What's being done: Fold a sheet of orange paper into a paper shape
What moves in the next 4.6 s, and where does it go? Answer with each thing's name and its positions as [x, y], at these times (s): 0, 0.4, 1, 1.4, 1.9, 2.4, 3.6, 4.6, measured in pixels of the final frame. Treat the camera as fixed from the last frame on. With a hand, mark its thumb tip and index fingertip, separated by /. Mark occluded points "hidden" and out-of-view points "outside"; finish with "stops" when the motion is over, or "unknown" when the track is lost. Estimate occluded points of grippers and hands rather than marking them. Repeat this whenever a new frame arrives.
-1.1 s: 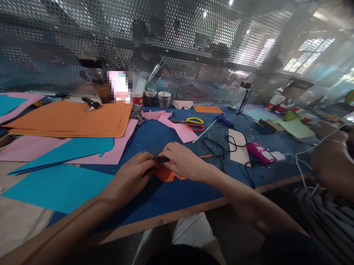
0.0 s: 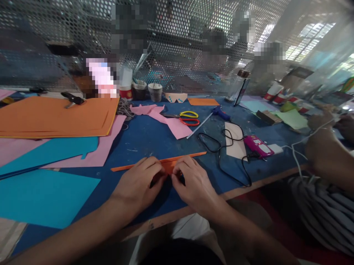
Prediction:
left hand: [162, 173]/[162, 178] [164, 170]/[167, 174] [165, 168]/[168, 173] [164, 167]/[167, 173] [164, 167]/[167, 170] stops

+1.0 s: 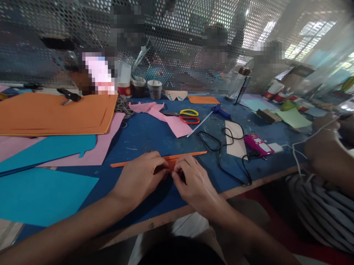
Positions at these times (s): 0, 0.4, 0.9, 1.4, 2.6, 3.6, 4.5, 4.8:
right hand: [177, 171]/[176, 175] [177, 172]/[176, 176] [178, 172]/[177, 177] [178, 172]/[177, 177] [177, 172]/[176, 176] [177, 173]/[176, 177] [178, 174]/[173, 173] [177, 175]/[168, 175]

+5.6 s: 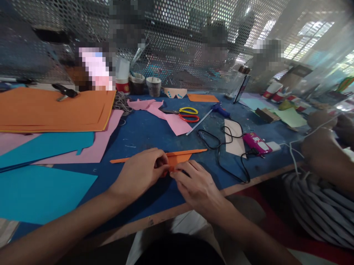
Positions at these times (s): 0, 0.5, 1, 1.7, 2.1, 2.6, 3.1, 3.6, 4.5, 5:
left hand: [168, 164]/[166, 165] [167, 164]/[166, 166] [167, 164]/[166, 166] [167, 167]/[172, 170] [169, 169]/[173, 169] [168, 168]/[170, 169] [165, 168]/[167, 169] [165, 173]/[164, 175] [162, 171]/[162, 174] [161, 171]/[162, 174]
right hand: [179, 178]/[171, 177] [183, 182]/[173, 181] [187, 181]/[172, 175] [186, 178]/[173, 178] [187, 178]/[173, 177] [186, 177]/[173, 178] [185, 179]/[172, 178] [186, 177]/[173, 175] [183, 176]/[170, 173] [182, 176]/[169, 172]

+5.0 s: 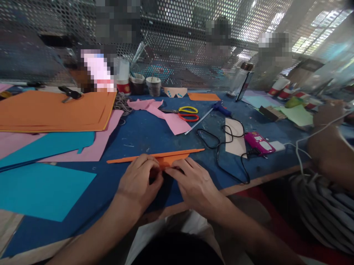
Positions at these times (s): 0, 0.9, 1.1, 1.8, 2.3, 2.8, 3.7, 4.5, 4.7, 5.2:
left hand: [157, 170]/[158, 174] [156, 172]/[159, 172] [157, 172]/[159, 172] [158, 170]/[158, 175] [157, 171]/[157, 174] [156, 171]/[158, 173] [150, 173]/[163, 168] [152, 172]/[162, 169] [152, 171]/[160, 167] [150, 178]/[161, 172]
right hand: [178, 175]/[165, 171] [176, 178]/[164, 173] [175, 179]/[164, 173] [179, 176]/[164, 172] [177, 179]/[164, 173] [175, 179]/[164, 172] [172, 180]/[163, 175] [172, 185]/[163, 178] [173, 187]/[164, 178] [175, 187]/[161, 176]

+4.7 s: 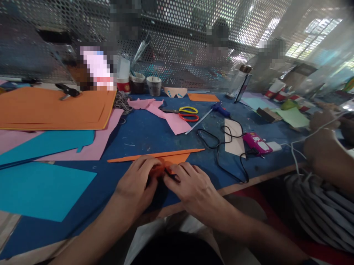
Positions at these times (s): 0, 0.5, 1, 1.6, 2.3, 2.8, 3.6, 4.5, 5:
left hand: [154, 170]/[162, 166] [152, 177]/[163, 170] [153, 188]/[168, 168] [152, 192]/[165, 177] [151, 184]/[165, 171] [154, 190]/[168, 170] [157, 192]/[167, 176] [160, 190]/[168, 174] [153, 191]/[167, 169]
right hand: [175, 186]/[165, 177] [177, 186]/[163, 175] [183, 179]/[168, 172] [182, 178]/[166, 171] [180, 177]/[167, 171] [175, 173]/[172, 173] [175, 171]/[174, 175] [174, 171]/[173, 174] [179, 172]/[172, 170]

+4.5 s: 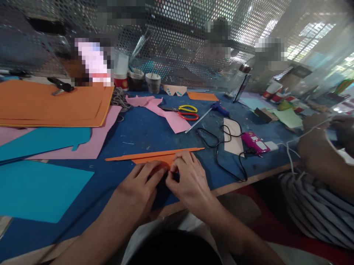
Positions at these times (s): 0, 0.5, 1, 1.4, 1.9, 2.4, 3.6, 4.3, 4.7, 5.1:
left hand: [160, 189]/[168, 173] [152, 191]/[167, 168] [151, 189]/[167, 168] [152, 189]/[167, 168] [152, 189]/[167, 169] [163, 167]/[169, 169] [163, 165]/[165, 169] [155, 181]/[166, 173] [159, 194]/[166, 175] [165, 193]/[166, 172]
right hand: [174, 170]/[173, 173] [180, 171]/[172, 170] [181, 177]/[168, 173] [182, 179]/[168, 174] [182, 177]/[171, 174] [182, 176]/[171, 175] [179, 170]/[175, 168] [183, 173]/[168, 171] [180, 174]/[166, 168] [180, 175]/[167, 169]

